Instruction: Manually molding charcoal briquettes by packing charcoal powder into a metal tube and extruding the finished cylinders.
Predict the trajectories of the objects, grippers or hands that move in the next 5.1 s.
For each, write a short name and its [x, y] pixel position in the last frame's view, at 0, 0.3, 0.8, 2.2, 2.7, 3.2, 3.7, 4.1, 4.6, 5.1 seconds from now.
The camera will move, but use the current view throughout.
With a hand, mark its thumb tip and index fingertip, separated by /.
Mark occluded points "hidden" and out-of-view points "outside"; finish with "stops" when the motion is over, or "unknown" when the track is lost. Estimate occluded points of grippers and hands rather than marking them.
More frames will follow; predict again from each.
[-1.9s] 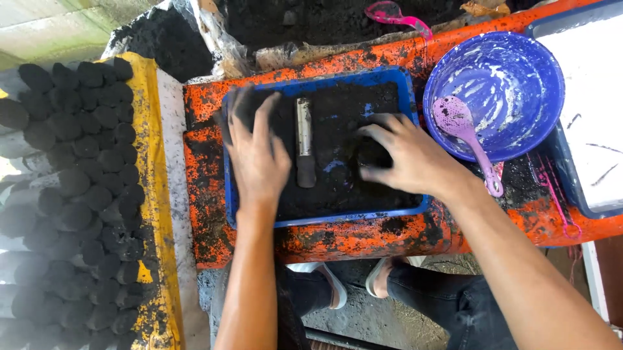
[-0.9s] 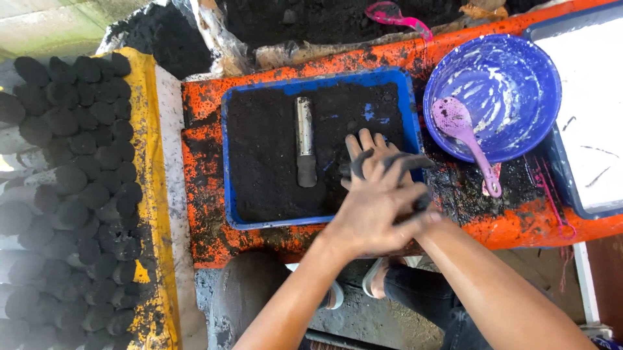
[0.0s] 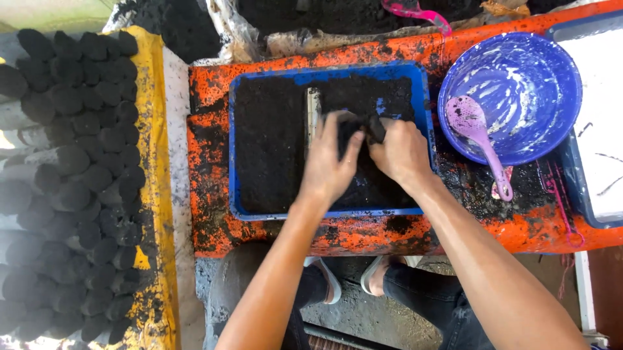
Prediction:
damp black charcoal mixture: [358, 136] [360, 127] [342, 132] [358, 150] [389, 152] [391, 135] [391, 145] [402, 132] [420, 150] [411, 142]
left hand: [364, 131]/[342, 109] [369, 129]/[338, 117] [332, 123]/[309, 111] [347, 138]/[336, 113] [391, 136]/[385, 113] [389, 102]/[379, 80] [380, 153]/[371, 154] [391, 126]/[399, 91] [414, 180]/[411, 171] [391, 162]/[381, 158]
right hand: [368, 134]/[378, 143] [365, 142]/[373, 99] [335, 145]/[334, 108] [366, 177]/[371, 138] [402, 147]/[403, 133] [393, 141]/[400, 121] [403, 137]/[408, 128] [410, 129]/[412, 121] [450, 125]/[440, 125] [450, 120]/[435, 126]

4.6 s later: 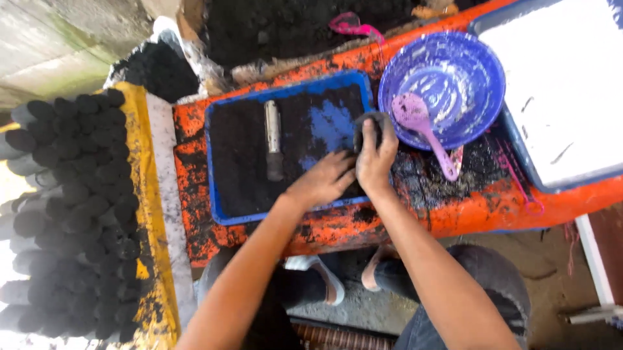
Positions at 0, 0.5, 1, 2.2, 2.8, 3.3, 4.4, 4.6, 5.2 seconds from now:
damp black charcoal mixture: [355, 146] [354, 140] [332, 153] [307, 136] [330, 139] [338, 140] [334, 140] [327, 137] [325, 157]
left hand: [357, 172]/[361, 165] [350, 161]/[341, 158] [326, 162]/[317, 136] [285, 111]/[283, 108] [329, 148]/[331, 140] [349, 174]/[348, 162] [340, 171]/[339, 158] [332, 151]/[329, 145] [314, 141]/[308, 143]
right hand: [366, 121]/[361, 123] [365, 117]/[357, 123] [328, 163]/[332, 134] [317, 127]/[326, 139] [330, 112]/[343, 135] [343, 110]/[346, 136] [320, 120]/[327, 120] [320, 134]/[316, 114] [350, 172]/[354, 171]

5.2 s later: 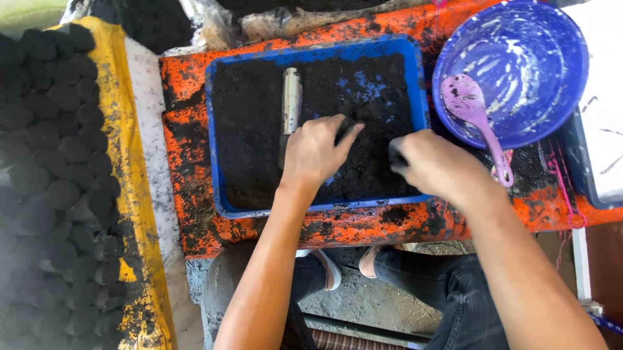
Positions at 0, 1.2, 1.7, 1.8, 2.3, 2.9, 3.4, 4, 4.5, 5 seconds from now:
damp black charcoal mixture: [370, 151] [321, 111] [343, 128] [343, 124] [353, 132] [352, 116] [346, 110] [353, 115] [355, 112] [363, 118]
left hand: [359, 130]/[345, 129] [301, 87]/[293, 69] [310, 92]/[309, 79] [313, 92]/[311, 80] [323, 92]/[329, 87] [349, 118]/[341, 91] [333, 107]/[330, 79] [338, 111]/[342, 88] [339, 114]/[329, 75] [354, 129]/[325, 86]
right hand: [403, 174]/[405, 172] [330, 132]/[323, 110] [358, 96]/[372, 77] [360, 118]/[380, 101] [371, 96]/[380, 71] [337, 173]/[343, 118] [336, 109]/[345, 105] [353, 113]/[359, 110] [367, 115]/[368, 109] [369, 107]/[376, 114]

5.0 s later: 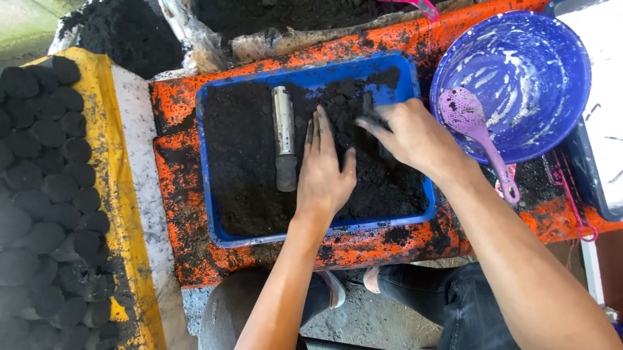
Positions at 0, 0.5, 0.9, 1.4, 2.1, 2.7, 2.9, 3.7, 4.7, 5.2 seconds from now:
damp black charcoal mixture: [360, 141] [362, 146] [358, 137] [339, 152] [348, 150] [352, 149] [355, 150] [368, 147] [365, 154] [372, 165]
left hand: [352, 152]/[320, 109] [350, 150]/[337, 154] [348, 133]/[332, 133] [331, 129]/[321, 135] [342, 134]/[327, 126] [346, 146]/[339, 128] [344, 139]/[338, 125] [362, 173]/[369, 144] [356, 213]/[357, 136] [354, 188]/[358, 142]
right hand: [366, 129]/[374, 136] [371, 128]/[372, 125] [355, 151]/[352, 92] [341, 148]/[330, 123] [344, 134]/[349, 135] [345, 119]/[354, 121] [352, 109]/[372, 132] [356, 112]/[361, 104] [417, 198]/[375, 152] [395, 185]/[392, 158]

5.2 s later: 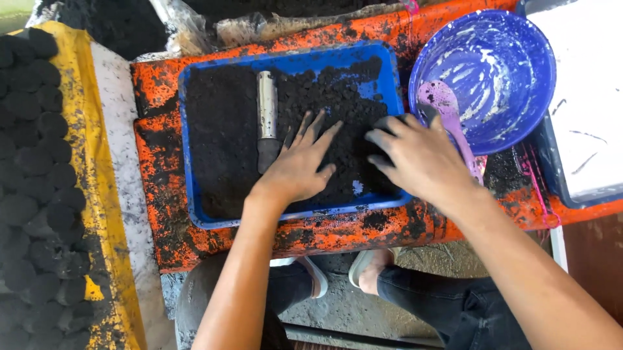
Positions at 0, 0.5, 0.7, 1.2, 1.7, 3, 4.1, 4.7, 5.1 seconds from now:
damp black charcoal mixture: [352, 146] [352, 157] [351, 159] [341, 158] [342, 155] [332, 142] [348, 141] stops
left hand: [335, 167]/[340, 123] [353, 183]/[331, 179] [347, 164]/[334, 158] [328, 199]/[324, 160] [318, 188]/[326, 151] [314, 191]/[316, 157] [323, 169]/[327, 150] [316, 170]/[318, 156] [334, 158]/[327, 163]
right hand: [374, 165]/[372, 139] [375, 194]/[380, 191] [371, 180]/[374, 176] [363, 179]/[354, 165] [367, 175]/[358, 158] [346, 146]/[343, 133] [351, 125]/[353, 113] stops

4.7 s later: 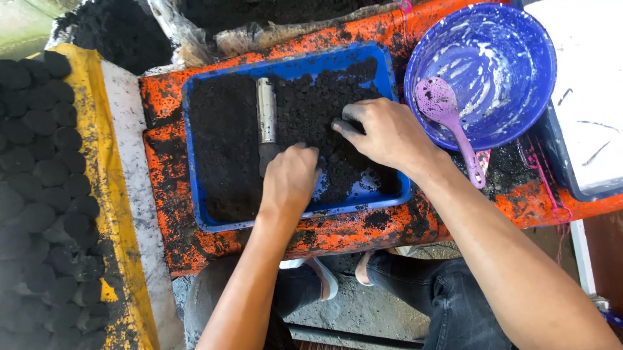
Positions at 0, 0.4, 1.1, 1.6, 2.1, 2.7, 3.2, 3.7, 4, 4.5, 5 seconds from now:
damp black charcoal mixture: [339, 146] [342, 144] [331, 134] [318, 125] [324, 133] [326, 140] [325, 136] [325, 137] [318, 125] [321, 115] [320, 120]
left hand: [313, 173]/[314, 159] [328, 160]/[323, 165] [328, 132]/[300, 104] [310, 120]/[301, 107] [303, 113]/[300, 126] [311, 121]/[298, 125] [308, 128]/[308, 122] [303, 111]/[302, 137] [317, 116]/[291, 90] [312, 110]/[294, 92] [317, 111]/[302, 91]
right hand: [341, 127]/[344, 116] [338, 127]/[342, 120] [331, 198]/[332, 102] [325, 135]/[315, 109] [334, 127]/[335, 102] [335, 123]/[355, 146] [331, 122]/[343, 130] [334, 125]/[331, 102] [314, 175]/[306, 112] [312, 119]/[325, 124] [322, 122]/[329, 126]

